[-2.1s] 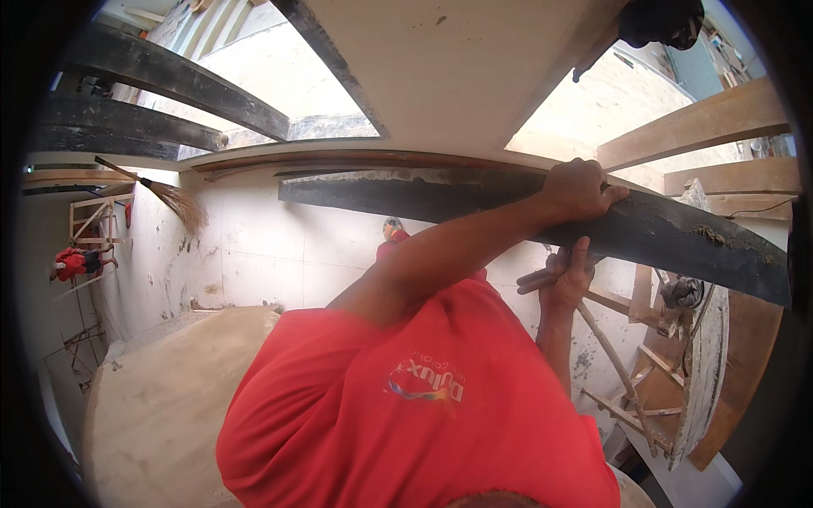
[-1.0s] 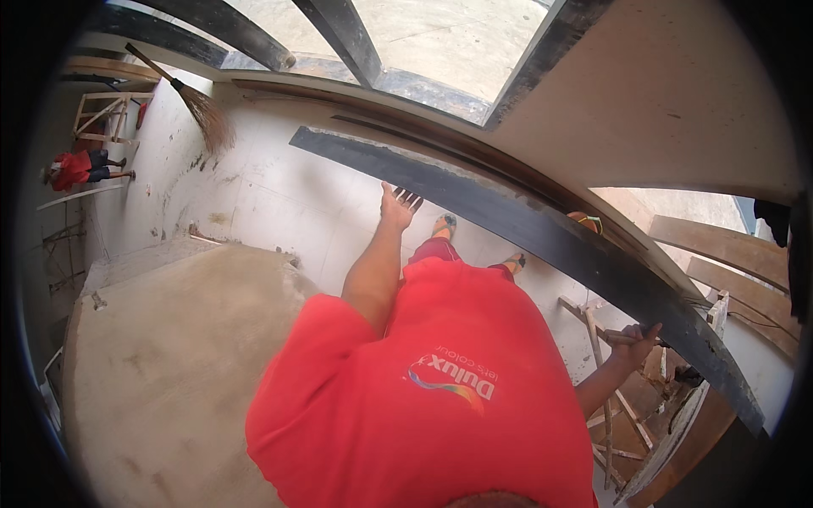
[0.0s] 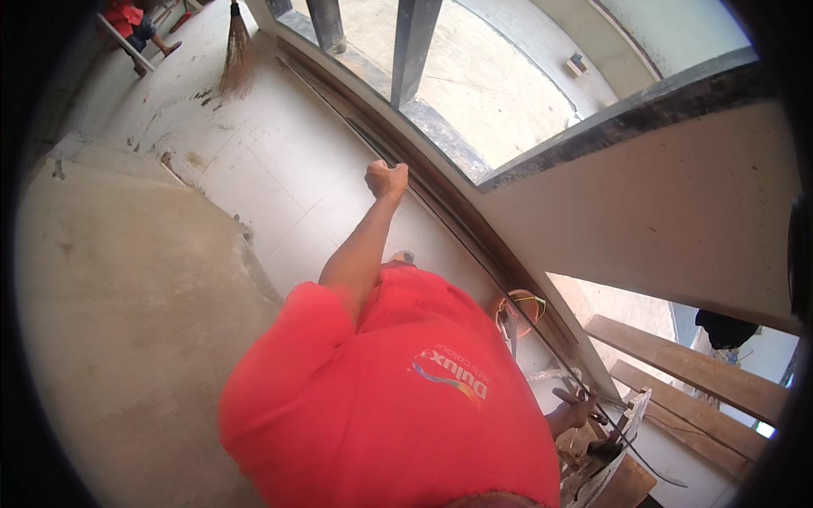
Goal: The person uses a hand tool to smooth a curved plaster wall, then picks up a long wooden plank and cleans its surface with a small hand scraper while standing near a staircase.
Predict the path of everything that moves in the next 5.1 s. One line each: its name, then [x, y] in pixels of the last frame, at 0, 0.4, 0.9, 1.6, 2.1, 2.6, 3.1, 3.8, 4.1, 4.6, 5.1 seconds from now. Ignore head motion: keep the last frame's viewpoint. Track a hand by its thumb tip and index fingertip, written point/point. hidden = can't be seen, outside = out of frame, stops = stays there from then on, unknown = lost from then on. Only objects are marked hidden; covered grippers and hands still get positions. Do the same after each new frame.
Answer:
long dark plank: [464, 250] [530, 314] [553, 325] [566, 327] [557, 305] [561, 300] [583, 333] [555, 312] [536, 310] [521, 306] [510, 318]
wooden-handled hammer: [574, 403] [566, 394] [554, 376] [508, 357] [492, 332] [496, 334] hidden hidden hidden hidden hidden
grey rag: [605, 451] [605, 451] [605, 451] [605, 451] [605, 451] [605, 451] [605, 451] [610, 434] [551, 292] [596, 428] [599, 414]
left hand: [399, 169]/[391, 179] [360, 170]/[361, 171] [488, 201]/[485, 192] [550, 280]/[525, 269] [530, 252]/[512, 249] [534, 244]/[514, 243] [552, 275]/[528, 270] [496, 215]/[475, 204] [473, 201]/[444, 186] [457, 186]/[437, 172] [447, 188]/[424, 174]
right hand: [593, 395]/[584, 396] [583, 382]/[579, 387] [573, 366]/[566, 373] [509, 347]/[504, 351] [494, 327]/[492, 328] [492, 334]/[490, 333] [601, 453]/[600, 454] [613, 448]/[609, 446] [557, 299]/[570, 309] [606, 426]/[603, 437] [604, 417]/[604, 426]

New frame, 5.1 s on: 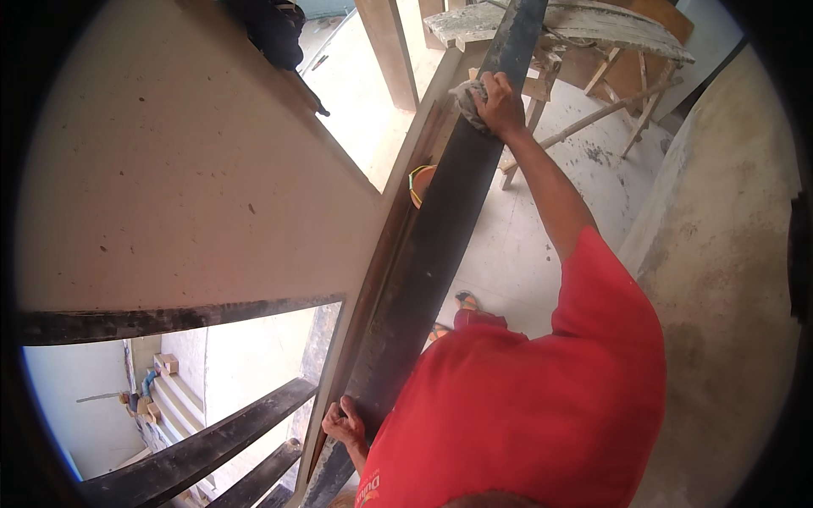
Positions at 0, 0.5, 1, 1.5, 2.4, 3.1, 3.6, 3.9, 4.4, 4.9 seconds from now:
long dark plank: [426, 260] [434, 247] [440, 235] [449, 226] [458, 204] [461, 209] [417, 340] [409, 353] [419, 267] [427, 176]
grey rag: [473, 104] [476, 113] [484, 93] [483, 76] [524, 27] [505, 218] [518, 210] [509, 219] [476, 254] [509, 209]
left hand: [343, 395]/[344, 409] [337, 404]/[341, 419] [330, 416]/[340, 429] [320, 418]/[327, 430] [304, 403]/[308, 413] [314, 433]/[314, 436] [354, 409]/[362, 414] [357, 415]/[366, 419] [326, 366]/[338, 369] [404, 271]/[390, 281]
right hand: [472, 93]/[484, 85] [470, 96]/[477, 85] [482, 78]/[487, 65] [484, 59]/[492, 50] [523, 17]/[528, 13] [502, 178]/[486, 180] [489, 170]/[482, 173] [471, 178]/[466, 182] [437, 209]/[431, 192] [487, 212]/[486, 191]

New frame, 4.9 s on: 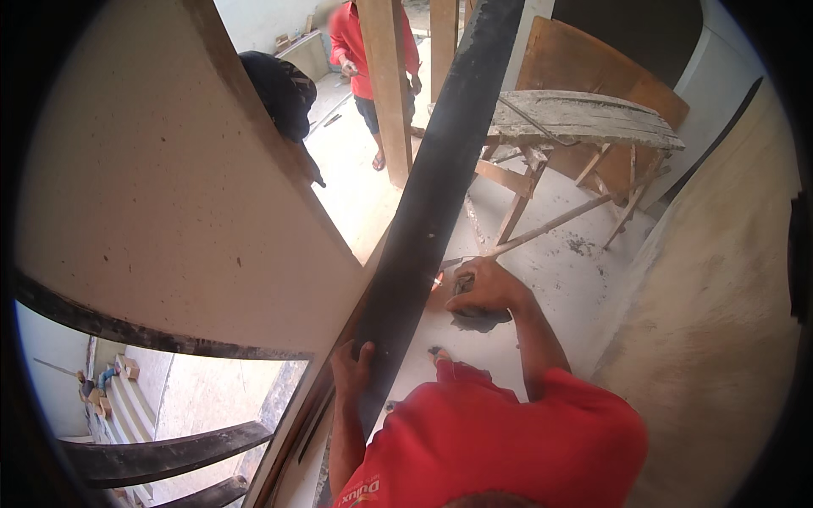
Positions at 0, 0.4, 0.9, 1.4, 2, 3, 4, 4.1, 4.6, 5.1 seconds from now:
long dark plank: [409, 260] [435, 239] [441, 229] [434, 236] [393, 354] [444, 314] [401, 396] [396, 399] [396, 393] [360, 453]
grey rag: [475, 305] [481, 125] [494, 49] [480, 51] [407, 347] [463, 287] [377, 379] [377, 377] [398, 362] [333, 470]
left hand: [371, 343]/[358, 349] [386, 354]/[368, 355] [371, 396]/[349, 399] [364, 401]/[343, 403] [380, 362]/[367, 375] [334, 475]/[343, 465] [350, 472]/[350, 465] [346, 473]/[346, 467] [341, 477]/[340, 470] [353, 477]/[341, 468]
right hand: [453, 306]/[457, 286] [473, 107]/[480, 94] [490, 25]/[502, 20] [469, 32]/[479, 22] [388, 337]/[362, 322] [426, 286]/[426, 264] [361, 370]/[354, 355] [359, 369]/[353, 352] [372, 353]/[377, 340] [312, 470]/[313, 460]

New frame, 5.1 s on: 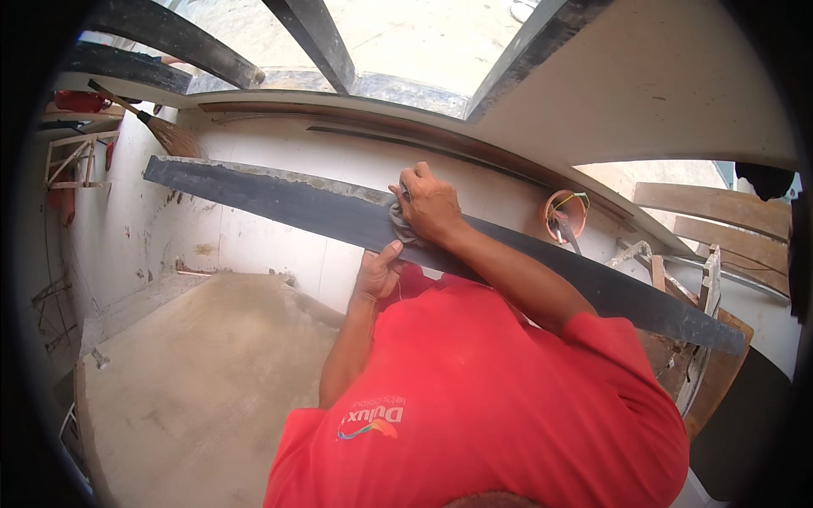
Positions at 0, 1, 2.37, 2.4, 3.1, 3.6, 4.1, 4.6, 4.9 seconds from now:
long dark plank: [438, 241] [445, 236] [273, 199] [269, 198] [271, 200] [202, 177] [178, 188] [160, 187] [179, 181]
grey rag: [405, 218] [457, 200] [192, 155] [189, 149] [243, 161] [230, 157] [147, 159] [128, 132] [164, 113]
left hand: [398, 243]/[396, 219] [417, 257]/[419, 229] [256, 200]/[261, 184] [257, 201]/[262, 185] [259, 220]/[276, 208] [154, 173]/[166, 164] [165, 188]/[172, 173] [155, 190]/[162, 180] [164, 184]/[171, 176]
right hand: [392, 189]/[407, 185] [420, 217]/[437, 199] [184, 153]/[192, 146] [183, 147]/[192, 139] [220, 175]/[239, 159] [216, 159]/[230, 152] [143, 159]/[147, 154] [116, 145]/[118, 139] [154, 104]/[162, 98]

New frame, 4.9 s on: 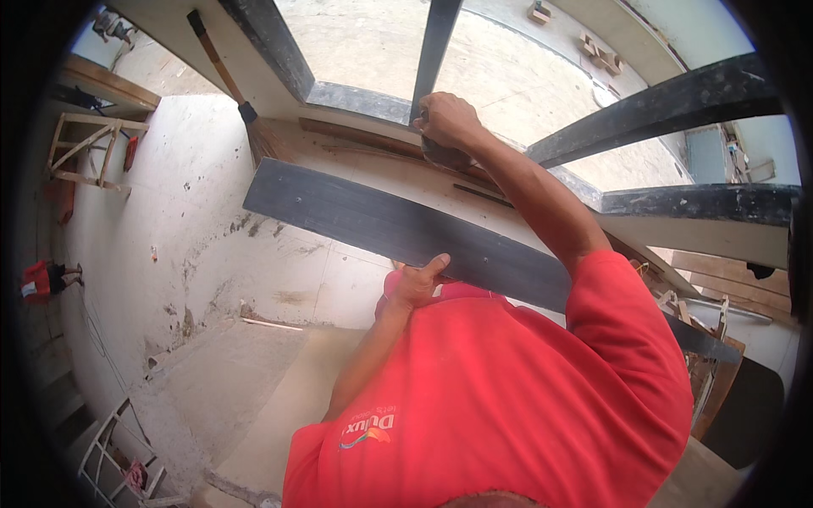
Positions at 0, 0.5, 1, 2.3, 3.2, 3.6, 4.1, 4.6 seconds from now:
long dark plank: [502, 264] [526, 270] [544, 262] [559, 229] [532, 233] [535, 213] [530, 194] [479, 202]
grey rag: [441, 146] [637, 353] [613, 300] [598, 263] [586, 255] [587, 236] [576, 219] [552, 247]
left hand: [445, 255]/[448, 244] [422, 217]/[423, 213] [422, 219]/[423, 220] [366, 178]/[364, 178] [327, 168]/[327, 172] [384, 164]/[382, 167] [397, 148]/[401, 150] [392, 154]/[394, 154]
right hand: [422, 122]/[434, 120] [671, 352]/[652, 357] [641, 312]/[628, 291] [622, 258]/[612, 247] [605, 254]/[596, 245] [605, 233]/[597, 227] [595, 214]/[583, 209] [567, 228]/[560, 229]

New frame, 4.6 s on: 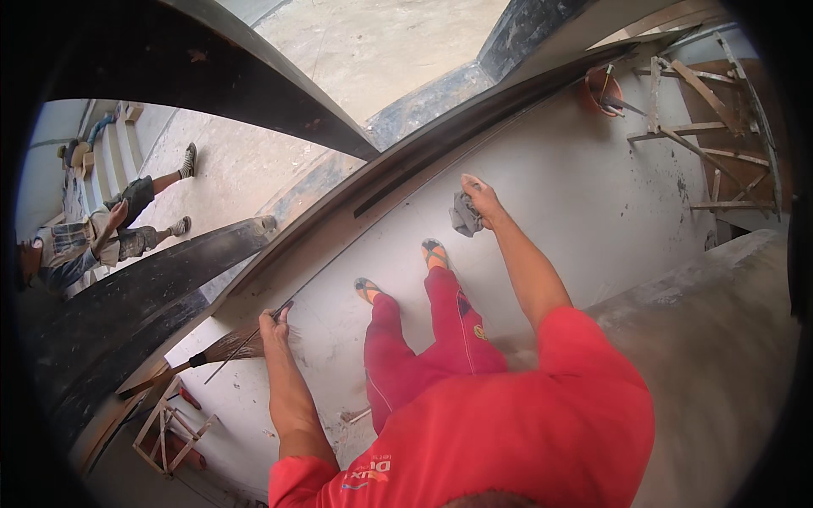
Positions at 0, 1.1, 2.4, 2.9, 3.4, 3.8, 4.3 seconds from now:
long dark plank: [375, 225] [362, 214] [365, 184] [365, 184] [365, 184] hidden hidden
grey rag: [465, 215] [522, 335] [411, 266] [433, 265] [307, 303] [248, 357] [240, 394]
left hand: [270, 309]/[273, 305] [298, 258]/[300, 259] [382, 410]/[382, 406] [344, 411]/[345, 407] [366, 418]/[369, 411] [366, 437]/[366, 432] [351, 440]/[351, 439]
right hand: [458, 179]/[456, 180] [513, 310]/[522, 313] [381, 259]/[390, 244] [411, 266]/[421, 253] [288, 316]/[295, 302] [249, 373]/[246, 361] [249, 408]/[244, 399]

